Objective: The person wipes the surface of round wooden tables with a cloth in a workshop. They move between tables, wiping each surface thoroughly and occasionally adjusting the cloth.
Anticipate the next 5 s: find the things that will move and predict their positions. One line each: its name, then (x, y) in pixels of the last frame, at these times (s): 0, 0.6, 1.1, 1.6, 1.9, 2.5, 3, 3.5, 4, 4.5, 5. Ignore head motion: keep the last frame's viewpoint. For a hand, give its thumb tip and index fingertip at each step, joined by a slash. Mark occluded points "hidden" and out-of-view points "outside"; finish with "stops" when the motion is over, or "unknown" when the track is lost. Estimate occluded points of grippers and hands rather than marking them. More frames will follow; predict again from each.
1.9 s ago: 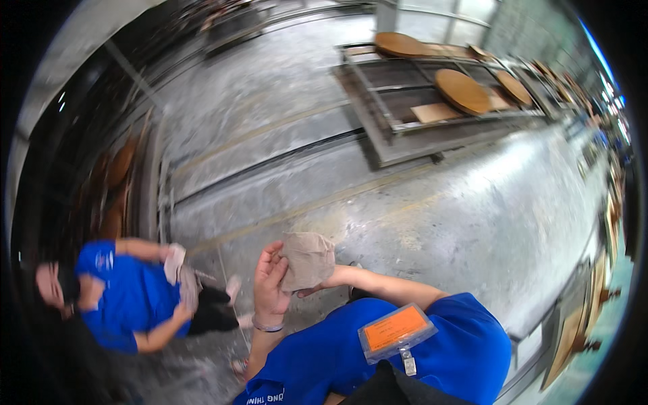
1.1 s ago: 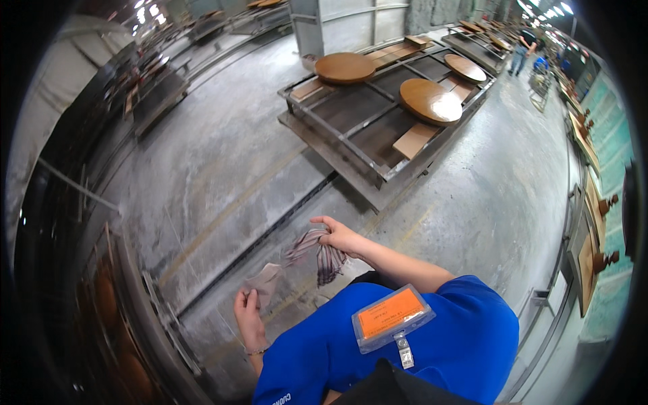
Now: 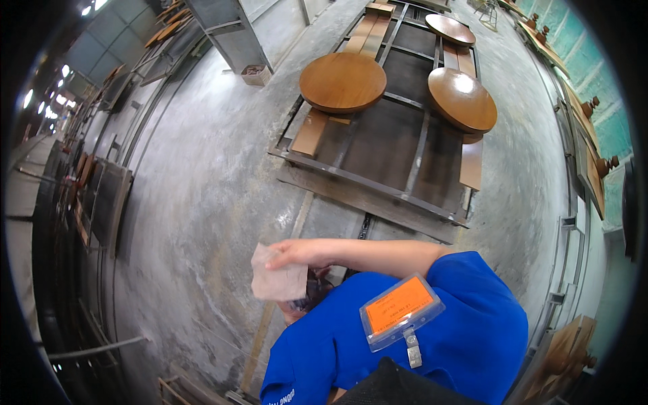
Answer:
beige folded wiping cloth: (277, 275) (281, 152) (345, 112) (342, 107) (333, 117) (349, 98) (361, 106) (366, 109) (376, 77) (344, 107) (328, 102)
striped grey-pink rag: (309, 294) (207, 220) (183, 144) hidden hidden hidden (307, 29) stops
left hand: (279, 274)/(299, 264) (202, 199)/(216, 203) (193, 131)/(201, 137) (214, 82)/(219, 88) (241, 62)/(243, 68) (288, 33)/(288, 38) (309, 26)/(309, 30) (309, 29)/(307, 32) stops
right hand: (266, 268)/(258, 266) (284, 152)/(287, 143) (337, 112)/(352, 109) (338, 103)/(352, 109) (334, 108)/(344, 115) (351, 88)/(360, 96) (367, 96)/(372, 108) (381, 101)/(380, 109) (367, 69)/(382, 77) (353, 97)/(353, 107) (337, 93)/(337, 103)

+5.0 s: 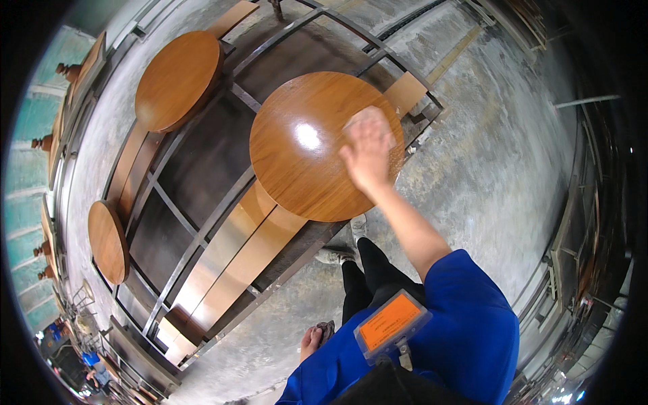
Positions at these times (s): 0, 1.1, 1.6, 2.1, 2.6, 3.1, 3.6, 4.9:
beige folded wiping cloth: (368, 125) (316, 202) (360, 146) (295, 172) (255, 137) (282, 87) (384, 89) (379, 73)
striped grey-pink rag: (324, 332) (317, 332) (321, 330) (332, 315) (330, 320) (333, 322) (328, 320) (331, 308)
left hand: (319, 328)/(324, 328) (310, 324)/(313, 322) (313, 322)/(317, 319) (326, 305)/(331, 304) (321, 311)/(327, 311) (324, 312)/(329, 311) (319, 312)/(325, 310) (320, 300)/(323, 297)
right hand: (345, 142)/(356, 118) (319, 230)/(318, 220) (337, 169)/(347, 140) (289, 201)/(284, 171) (253, 171)/(243, 149) (271, 108)/(269, 88) (381, 89)/(385, 91) (379, 76)/(379, 81)

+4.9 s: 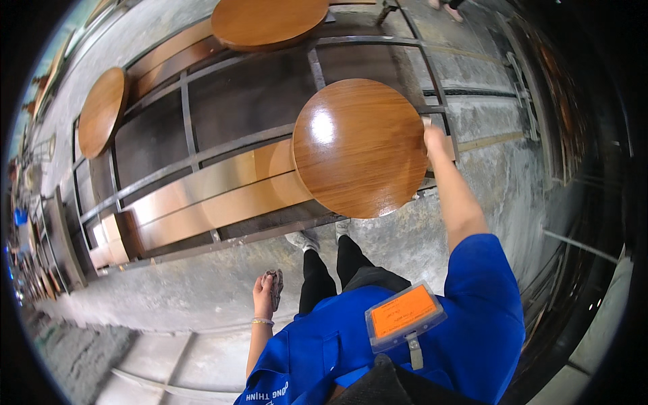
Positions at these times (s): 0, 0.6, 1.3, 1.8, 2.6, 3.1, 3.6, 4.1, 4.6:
beige folded wiping cloth: (427, 123) (294, 112) (335, 196) (304, 182) (360, 209) (423, 238) (410, 284) (412, 283) (434, 262)
striped grey-pink rag: (274, 288) (319, 301) (318, 302) (324, 302) (304, 272) (277, 132) (363, 75) (408, 182) (382, 198)
left hand: (269, 275)/(272, 274) (309, 293)/(313, 291) (308, 295)/(311, 292) (313, 297)/(316, 294) (291, 266)/(292, 259) (276, 131)/(274, 132) (394, 97)/(388, 96) (392, 209)/(391, 203) (360, 236)/(368, 226)
right hand: (426, 125)/(423, 128) (300, 110)/(305, 111) (365, 212)/(357, 205) (319, 191)/(312, 182) (387, 223)/(385, 215) (430, 230)/(425, 233) (418, 281)/(414, 285) (420, 281)/(416, 285) (441, 256)/(438, 260)

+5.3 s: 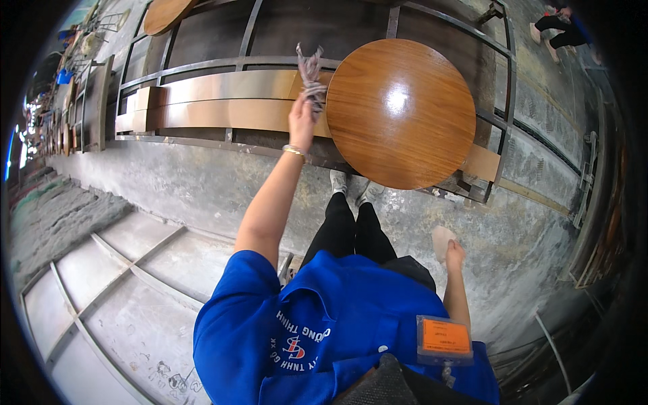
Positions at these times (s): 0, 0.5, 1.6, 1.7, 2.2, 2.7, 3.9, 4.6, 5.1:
beige folded wiping cloth: (442, 242) (452, 237) (428, 257) (430, 250) (434, 229) (434, 252) (445, 231) (438, 208) (431, 187)
striped grey-pink rag: (311, 83) (344, 149) (410, 101) (429, 99) (416, 165) (457, 153) (368, 148) (433, 109) (422, 95)
left hand: (309, 101)/(315, 97) (366, 169)/(358, 157) (409, 115)/(389, 82) (426, 109)/(422, 80) (398, 180)/(429, 176) (439, 169)/(467, 177) (352, 160)/(383, 146) (408, 115)/(432, 101) (405, 102)/(408, 83)
right hand: (450, 239)/(449, 240) (463, 233)/(459, 232) (438, 256)/(434, 256) (438, 250)/(435, 249) (443, 233)/(438, 237) (443, 255)/(436, 258) (449, 232)/(446, 232) (475, 136)/(462, 137) (452, 165)/(438, 166)

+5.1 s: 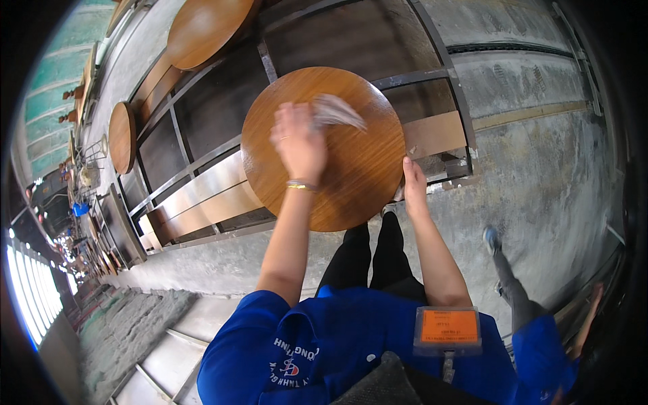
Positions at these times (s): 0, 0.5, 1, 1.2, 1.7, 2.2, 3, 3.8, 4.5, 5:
beige folded wiping cloth: (399, 192) (404, 183) (403, 185) (409, 180) (412, 184) (413, 186) (417, 183) (452, 200) (462, 282) (481, 269)
striped grey-pink rag: (329, 112) (361, 76) (287, 108) (361, 96) (334, 149) (278, 209) (281, 192) (358, 93) hidden hidden
left hand: (317, 131)/(306, 112) (359, 87)/(349, 64) (321, 121)/(305, 100) (381, 119)/(369, 92) (365, 166)/(350, 142) (309, 215)/(288, 202) (308, 209)/(294, 193) (388, 109)/(382, 85) (269, 208)/(268, 206) (391, 179)/(385, 176)
right hand: (408, 158)/(399, 164) (407, 156)/(398, 162) (409, 156)/(400, 160) (413, 154)/(404, 157) (415, 155)/(407, 155) (414, 164)/(406, 160) (423, 155)/(414, 158) (470, 190)/(459, 189) (477, 281)/(471, 280) (488, 269)/(489, 265)

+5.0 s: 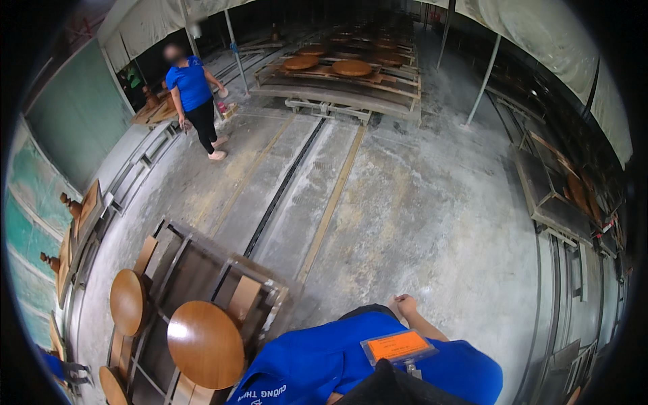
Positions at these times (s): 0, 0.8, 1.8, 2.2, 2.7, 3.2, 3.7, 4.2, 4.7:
beige folded wiping cloth: (395, 308) hidden hidden hidden hidden (258, 173) (243, 186) (249, 204) hidden
striped grey-pink rag: hidden hidden (294, 292) (324, 295) (298, 228) (259, 163) (248, 136) (243, 214) (284, 202)
left hand: (265, 335)/(266, 337) (309, 301)/(307, 306) (292, 288)/(293, 291) (331, 293)/(328, 300) (282, 227)/(280, 230) (233, 159)/(231, 162) (205, 110)/(205, 115) (190, 234)/(201, 217) (270, 205)/(266, 206)
right hand: (398, 301)/(397, 299) (401, 261)/(401, 263) (336, 193)/(337, 194) (316, 182)/(317, 183) (304, 183)/(305, 184) (267, 174)/(261, 177) (261, 191)/(253, 194) (259, 205)/(262, 209) (274, 197)/(276, 201)

